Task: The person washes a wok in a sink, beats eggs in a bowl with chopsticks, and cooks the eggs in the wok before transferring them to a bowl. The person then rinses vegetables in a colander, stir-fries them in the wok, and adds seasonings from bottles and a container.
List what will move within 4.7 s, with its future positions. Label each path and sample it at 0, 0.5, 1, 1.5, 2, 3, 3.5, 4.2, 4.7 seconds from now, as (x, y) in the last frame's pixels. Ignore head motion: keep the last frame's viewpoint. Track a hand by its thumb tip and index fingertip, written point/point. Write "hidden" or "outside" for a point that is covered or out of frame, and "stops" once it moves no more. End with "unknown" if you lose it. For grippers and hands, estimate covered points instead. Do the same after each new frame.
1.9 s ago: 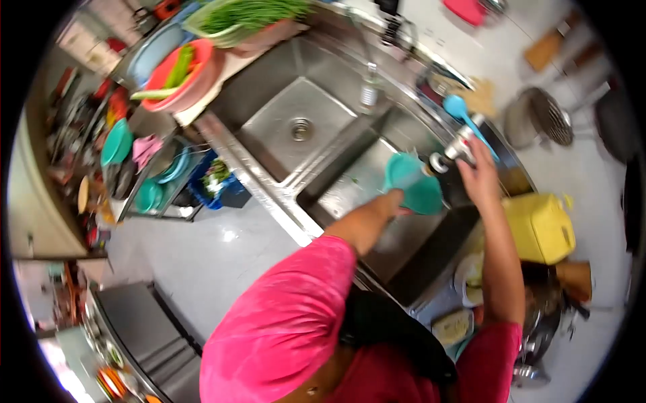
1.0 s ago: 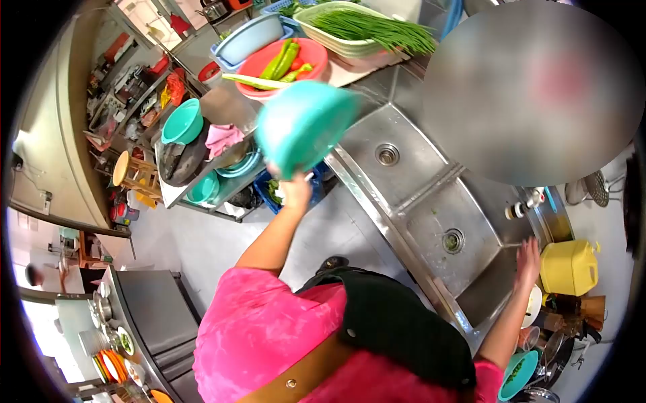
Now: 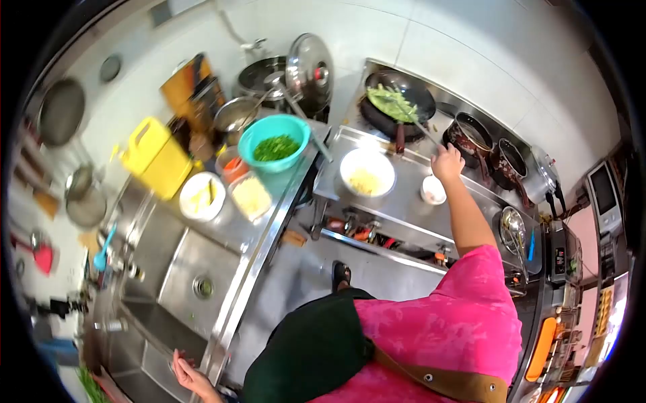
long metal spatula: (419, 125) (413, 110) (420, 104) (421, 114) (428, 98) (477, 127) (483, 129) (475, 117) (450, 105)
long steel ladle: (302, 118) (302, 118) (303, 112) (276, 80) (270, 80) hidden hidden (285, 31) (353, 52)
left hand: (181, 360)/(178, 352) (305, 171)/(298, 160) (324, 139)/(311, 122) (284, 83)/(282, 84) (273, 70)/(275, 72) (397, 103)/(397, 103) (423, 110)/(424, 111) (337, 69)/(339, 69) (340, 53)/(349, 55)
right hand: (431, 158)/(437, 146) (436, 141)/(436, 132) (445, 122)/(441, 121) (442, 133)/(441, 132) (437, 129)/(439, 127) (466, 165)/(470, 161) (468, 170)/(473, 164) (464, 153)/(464, 149) (458, 135)/(458, 129)

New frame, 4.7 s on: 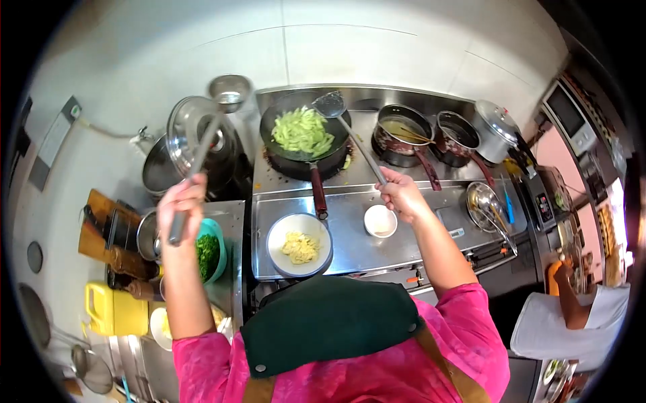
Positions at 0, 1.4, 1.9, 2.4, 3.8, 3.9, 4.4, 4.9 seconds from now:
long metal spatula: (359, 144) (335, 136) (325, 149) (339, 156) (345, 159) (350, 153) (348, 152) (337, 156)
long steel ladle: (204, 151) (221, 131) (150, 188) (169, 185) (134, 167) (145, 162) (255, 151) (241, 135)
left hand: (183, 182)/(194, 178) (236, 182)/(218, 159) (164, 201)/(164, 200) (172, 190)/(171, 192) (124, 198)/(131, 191) (130, 199)/(138, 190) (232, 185)/(243, 177) (244, 183)/(234, 157)
right hand: (380, 189)/(381, 170) (361, 167)/(359, 154) (366, 164)/(358, 159) (374, 176)/(371, 170) (377, 180)/(367, 170) (374, 178)/(366, 169) (380, 177)/(372, 169) (372, 176)/(363, 168)

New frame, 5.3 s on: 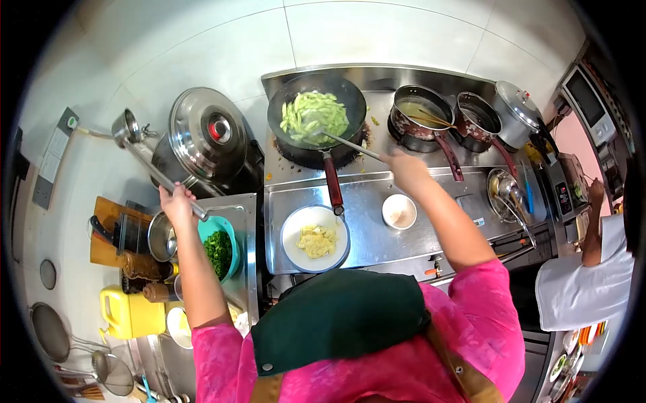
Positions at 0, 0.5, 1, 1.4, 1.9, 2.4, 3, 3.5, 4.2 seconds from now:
long metal spatula: (351, 145) (364, 139) (349, 108) (349, 102) (358, 105) (336, 101) (347, 120) (353, 124) (360, 139)
long steel ladle: (155, 172) (191, 183) (213, 193) (213, 202) (218, 208) stops
left hand: (183, 185)/(176, 180) (206, 188)/(205, 189) (239, 204)/(225, 197) (247, 225)/(238, 222) (259, 289)/(254, 270) (252, 304)/(250, 289) (247, 304)/(246, 292) (230, 299)/(226, 286) (224, 308)/(221, 301)
right hand: (392, 165)/(384, 159) (402, 155)/(392, 149) (364, 78)/(367, 77) (374, 78)/(368, 81) (387, 84)/(377, 87) (367, 82)/(363, 82) (383, 144)/(378, 131) (394, 133)/(382, 128) (392, 157)/(381, 147)

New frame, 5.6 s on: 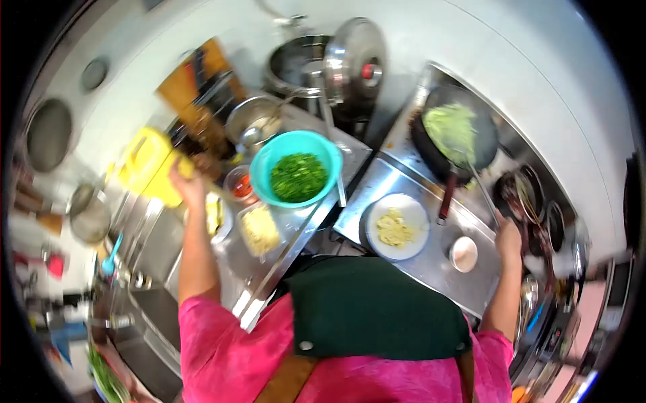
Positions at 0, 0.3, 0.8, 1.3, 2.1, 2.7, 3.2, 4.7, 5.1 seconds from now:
long metal spatula: (481, 186) (481, 182) (484, 184) (485, 176) (474, 180) (474, 180) (474, 180) (487, 179) (481, 172)
large half-full sauce bottle with yellow cap: (205, 134) (211, 135) (206, 126) (230, 100) (510, 248) (544, 211) (509, 93) (206, 93) (211, 129)
left hand: (192, 169)/(178, 159) (208, 118)/(188, 112) (213, 118)/(193, 100) (231, 109)/(218, 45) (473, 252)/(476, 252) (492, 197)/(494, 182) (509, 110)/(508, 89) (220, 80)/(184, 74) (215, 117)/(195, 115)
right hand: (498, 223)/(495, 208) (494, 222)/(492, 205) (494, 229)/(492, 211) (488, 220)/(488, 202) (533, 269)/(531, 248) (565, 224)/(567, 207) (511, 104)/(519, 93) (502, 221)/(501, 209) (498, 209)/(497, 199)

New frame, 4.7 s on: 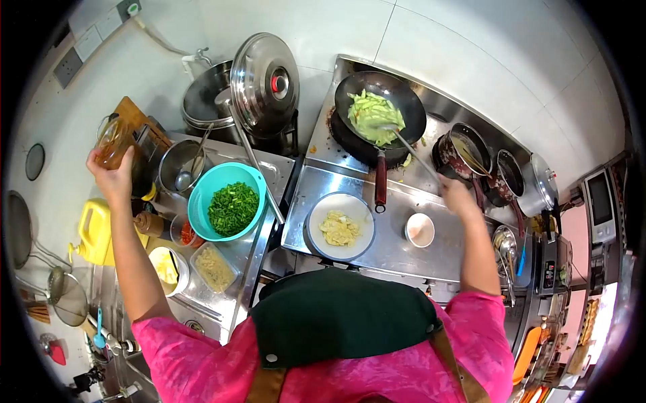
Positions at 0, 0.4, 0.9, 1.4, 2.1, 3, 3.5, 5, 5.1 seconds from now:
long metal spatula: (413, 153) (405, 148) (425, 127) (410, 128) (404, 112) (406, 105) (423, 145) (400, 148) (403, 158)
large half-full sauce bottle with yellow cap: (125, 157) (142, 187) (150, 195) stops
dark sauce bottle with green label and yellow cap: (129, 205) (129, 205) (129, 205) (125, 203) (119, 206) (127, 217) (126, 216) (212, 211) (241, 216)
left hand: (129, 145)/(100, 148) (139, 177)/(123, 180) (136, 184)/(125, 189) (123, 206)/(119, 185) (113, 209)/(105, 191) (128, 220)/(116, 204) (125, 219)/(115, 205) (191, 226)/(182, 176) (222, 231)/(217, 181)
right hand: (443, 188)/(439, 176) (435, 178)/(432, 168) (462, 106)/(455, 106) (455, 122)/(440, 120) (439, 120)/(431, 116) (441, 126)/(440, 120) (458, 170)/(453, 162) (423, 187)/(418, 177) (429, 195)/(424, 182)

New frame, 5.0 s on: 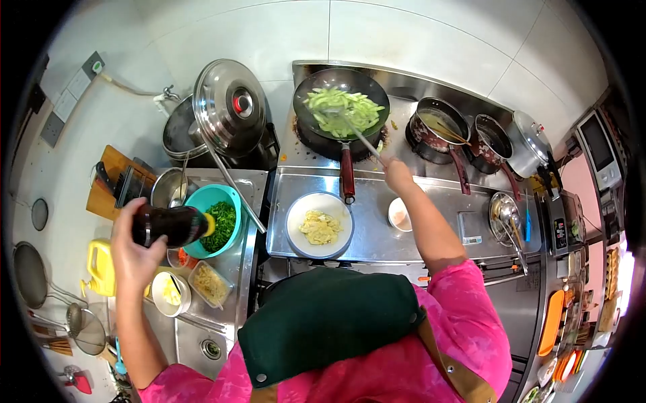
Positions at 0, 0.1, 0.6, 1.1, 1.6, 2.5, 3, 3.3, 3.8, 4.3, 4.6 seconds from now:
long metal spatula: (360, 136) (363, 145) (377, 145) (365, 149) (365, 149) (365, 149) (365, 149) (365, 149) (358, 149) (368, 130) (369, 141)
dark sauce bottle with green label and yellow cap: (170, 226) (190, 226) (267, 213) (372, 214) (415, 188) (412, 75) (366, 61) (381, 65) (230, 166) (108, 261) (125, 256)
left hand: (157, 240)/(142, 202) (177, 240)/(163, 200) (257, 224)/(257, 187) (365, 229)/(385, 189) (367, 198)/(368, 184) (348, 95)/(340, 75) (355, 70)/(350, 50) (317, 60)/(344, 65) (239, 182)/(215, 169) (106, 254)/(97, 258) (123, 253)/(107, 255)
right hand: (392, 170)/(385, 160) (397, 176)/(390, 165) (402, 178)/(398, 165) (351, 234)/(352, 198) (438, 184)/(418, 177) (421, 75)/(413, 71) (353, 72)/(358, 60) (378, 73)/(389, 61) (370, 167)/(373, 137) (398, 153)/(393, 150) (395, 161)/(389, 153)

